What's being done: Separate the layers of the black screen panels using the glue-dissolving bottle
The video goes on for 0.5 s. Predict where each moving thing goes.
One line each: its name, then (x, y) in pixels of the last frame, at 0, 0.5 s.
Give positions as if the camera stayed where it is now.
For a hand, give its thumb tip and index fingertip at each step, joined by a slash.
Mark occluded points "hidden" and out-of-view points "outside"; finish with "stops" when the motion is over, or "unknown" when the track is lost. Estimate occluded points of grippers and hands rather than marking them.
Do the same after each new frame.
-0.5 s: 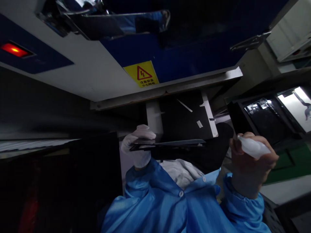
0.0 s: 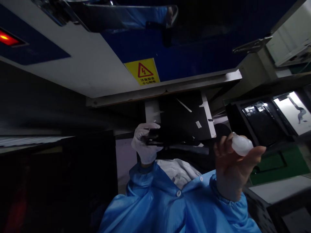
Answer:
small white squeeze bottle: (242, 145) (219, 134)
left hand: (164, 137)/(161, 140) (167, 133)/(164, 129)
right hand: (262, 145)/(228, 147) (235, 137)/(201, 134)

